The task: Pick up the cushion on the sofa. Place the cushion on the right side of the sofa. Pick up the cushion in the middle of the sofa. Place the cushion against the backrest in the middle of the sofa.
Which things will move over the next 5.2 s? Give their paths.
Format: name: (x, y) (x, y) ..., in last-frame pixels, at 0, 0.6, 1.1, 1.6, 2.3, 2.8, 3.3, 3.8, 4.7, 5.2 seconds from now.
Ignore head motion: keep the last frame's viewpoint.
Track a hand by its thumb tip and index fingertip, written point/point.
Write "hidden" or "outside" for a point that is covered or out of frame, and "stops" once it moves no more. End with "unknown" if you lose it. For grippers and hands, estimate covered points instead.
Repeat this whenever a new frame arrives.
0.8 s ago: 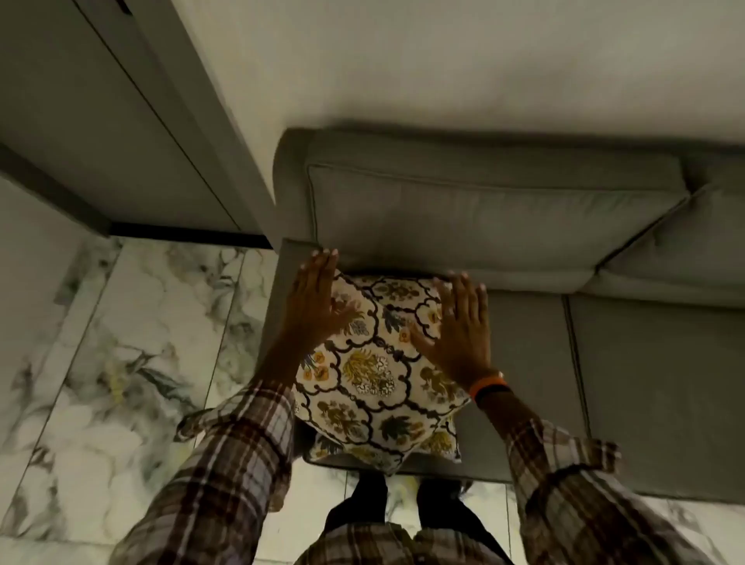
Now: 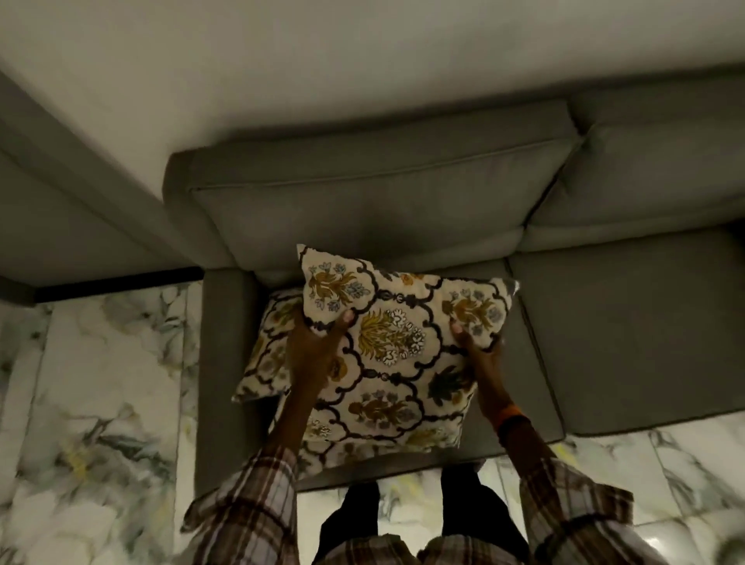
floral patterned cushion: (393, 353) (743, 238) outside outside (667, 245) stops
floral patterned cushion: (268, 350) (268, 350) (268, 350) (268, 350) (268, 350) (327, 346) (360, 344) (508, 275) (566, 243) (558, 248)
left hand: (351, 311)/(315, 298) (638, 269)/(619, 235) outside/(716, 211) (743, 245)/(702, 209) (489, 318)/(466, 289) (301, 313)/(272, 306) (331, 321)/(296, 331) (510, 293)/(468, 273) (555, 260)/(516, 233) (551, 255)/(529, 218)
right hand: (453, 331)/(467, 316) (737, 236)/(743, 231) outside outside (490, 317)/(504, 298) (359, 304)/(376, 301) (406, 319)/(407, 305) (566, 297)/(569, 268) (602, 268)/(599, 260) (578, 282)/(617, 267)

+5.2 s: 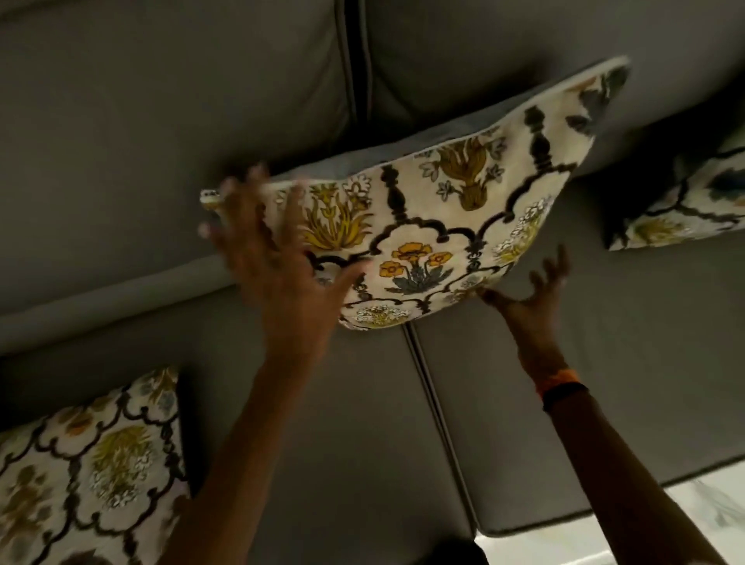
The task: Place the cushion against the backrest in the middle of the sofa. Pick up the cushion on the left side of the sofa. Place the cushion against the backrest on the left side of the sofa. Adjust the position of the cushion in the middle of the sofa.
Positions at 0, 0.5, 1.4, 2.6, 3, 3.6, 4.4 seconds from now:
floral patterned cushion: (421, 224) (420, 221) (158, 371) (158, 371) (158, 371) (419, 218) (380, 225)
floral patterned cushion: (91, 478) (91, 478) (129, 513) (45, 314) (61, 341) stops
left hand: (378, 254)/(288, 176) (384, 283)/(294, 226) outside outside (142, 487)/(105, 441) (381, 297)/(314, 245) (493, 354)/(429, 314)
right hand: (468, 288)/(549, 243) (454, 270)/(508, 208) (74, 517)/(144, 450) outside (200, 459)/(198, 418) (463, 285)/(476, 224) (516, 329)/(560, 264)

